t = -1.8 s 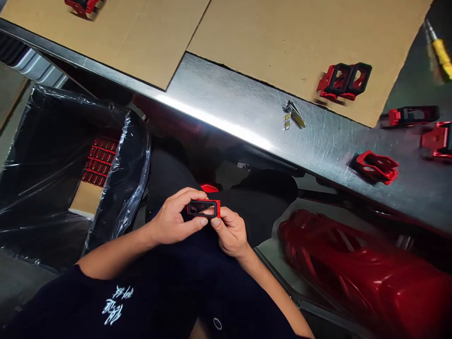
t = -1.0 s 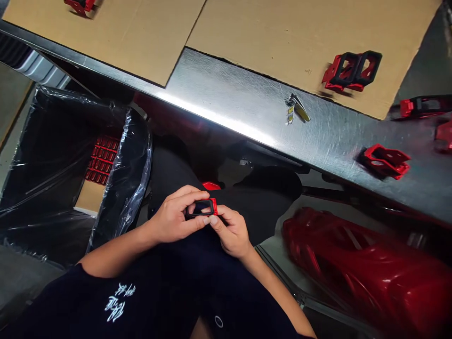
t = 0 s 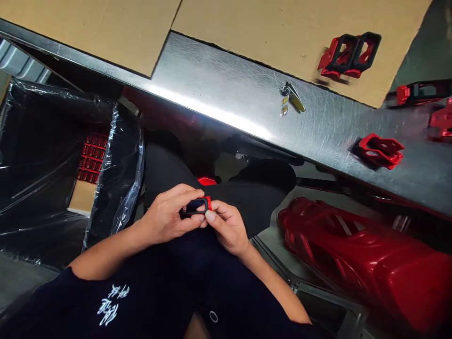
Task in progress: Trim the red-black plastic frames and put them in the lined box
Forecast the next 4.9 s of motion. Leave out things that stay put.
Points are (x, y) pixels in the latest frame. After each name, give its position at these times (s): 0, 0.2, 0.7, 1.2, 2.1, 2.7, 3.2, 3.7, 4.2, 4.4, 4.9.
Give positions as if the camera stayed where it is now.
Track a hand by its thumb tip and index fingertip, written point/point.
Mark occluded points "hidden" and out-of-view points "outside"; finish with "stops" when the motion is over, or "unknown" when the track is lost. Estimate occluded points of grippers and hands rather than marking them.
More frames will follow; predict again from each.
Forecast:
red-black plastic frame: (196, 207) (198, 207) (201, 206) (201, 207) (200, 206) (201, 207) (204, 208) (203, 202) (206, 208) (206, 208) (205, 215)
left hand: (201, 213)/(207, 194) (201, 212)/(209, 194) (202, 211)/(211, 194) (204, 213)/(211, 196) (200, 212)/(206, 195) (201, 213)/(208, 197) (204, 212)/(213, 197) (202, 206)/(210, 188) (208, 212)/(215, 194) (209, 214)/(216, 196) (208, 217)/(216, 204)
right hand: (206, 213)/(196, 212) (207, 214)/(197, 212) (209, 214)/(201, 215) (210, 215)/(201, 214) (208, 215)/(197, 212) (206, 208)/(200, 214) (224, 195)/(213, 202) (210, 235)/(194, 222) (224, 217)/(220, 214) (209, 222)/(214, 212) (212, 205)/(223, 226)

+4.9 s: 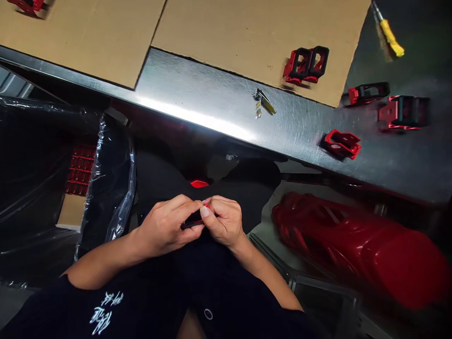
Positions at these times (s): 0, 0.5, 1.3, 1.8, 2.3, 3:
red-black plastic frame: (195, 216) (195, 215) (200, 209) (200, 208) (190, 200) (181, 188)
small trimming blade: hidden (212, 196) (211, 199) (210, 191) (209, 183) (201, 203)
left hand: (198, 217)/(204, 204) (195, 217)/(203, 203) (199, 218)/(205, 204) (210, 220)/(203, 197) (191, 214)/(187, 183) (182, 196)/(177, 165)
right hand: (200, 205)/(213, 224) (216, 189)/(214, 199) (215, 191)/(204, 193) (221, 170)/(201, 181) (217, 170)/(213, 170) (204, 199)/(202, 194)

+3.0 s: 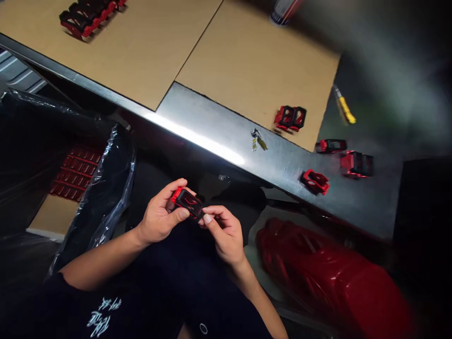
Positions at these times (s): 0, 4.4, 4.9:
pair of red-black plastic frames: (357, 165) (432, 155) (425, 155)
right hand: (205, 215)/(202, 210) (364, 169)/(423, 153) (361, 170)/(416, 154)

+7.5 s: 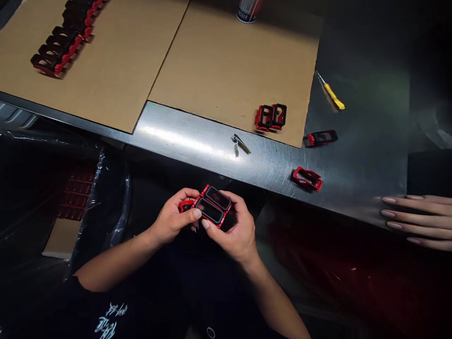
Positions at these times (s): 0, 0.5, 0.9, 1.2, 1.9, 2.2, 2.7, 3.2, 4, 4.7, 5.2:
red-black plastic frame: (186, 205) (184, 215) (184, 217) (181, 215) (178, 212) (175, 216) (175, 212) (177, 218) (176, 218) (176, 214) (180, 218)
pair of red-black plastic frames: (213, 206) (208, 214) (207, 214) (205, 212) (198, 214) (200, 217) (201, 213) (205, 213) (199, 219) (198, 216) (202, 219)
left hand: (199, 211)/(199, 197) (199, 235)/(202, 195) (199, 231)/(202, 198) (194, 226)/(200, 196) (183, 222)/(193, 206) (183, 227)/(191, 208) (183, 224)/(190, 204) (191, 232)/(194, 206) (178, 232)/(195, 217) (183, 225)/(193, 208) (193, 238)/(198, 214)
right hand: (205, 218)/(219, 193) (198, 232)/(212, 200) (200, 236)/(209, 202) (210, 226)/(209, 204) (205, 227)/(203, 203) (203, 230)/(202, 205) (202, 225)/(203, 202) (212, 220)/(211, 200) (211, 227)/(210, 207) (208, 225)/(211, 205) (208, 225)/(214, 207)

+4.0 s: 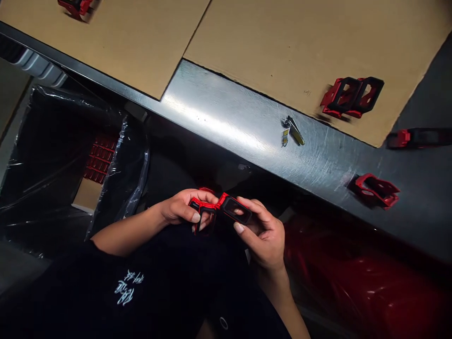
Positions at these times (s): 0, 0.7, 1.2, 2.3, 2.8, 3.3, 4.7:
red-black plastic frame: (196, 203) (197, 199) (200, 204) (198, 204) (202, 208) (204, 213) (196, 91)
pair of red-black plastic frames: (224, 210) (223, 206) (226, 208) (223, 207) (227, 210) (228, 213) outside
left hand: (198, 219)/(217, 206) (205, 213)/(216, 196) (213, 228)/(221, 203) (212, 224)/(214, 202) (215, 226)/(220, 208) (216, 230)/(225, 214) (214, 78)/(212, 82)

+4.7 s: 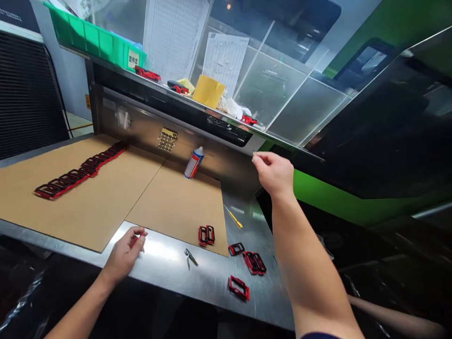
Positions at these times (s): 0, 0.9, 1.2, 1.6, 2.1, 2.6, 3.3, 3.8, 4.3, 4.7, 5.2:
red-black plastic frame: (136, 241) (137, 241) (127, 247) (146, 318) (142, 338) (136, 327) (126, 334) outside (132, 336) (132, 332) (128, 334)
white wiping cloth: hidden hidden (229, 206) (167, 309) outside outside outside outside outside (144, 334) outside
left hand: (147, 236)/(145, 233) (143, 232)/(146, 233) (127, 233)/(133, 235) (149, 291)/(155, 296) (147, 307)/(154, 304) (134, 304)/(143, 294) (127, 316)/(129, 316) (128, 330)/(130, 329) (128, 309)/(130, 318) (131, 310)/(133, 315) (137, 327)/(137, 327)

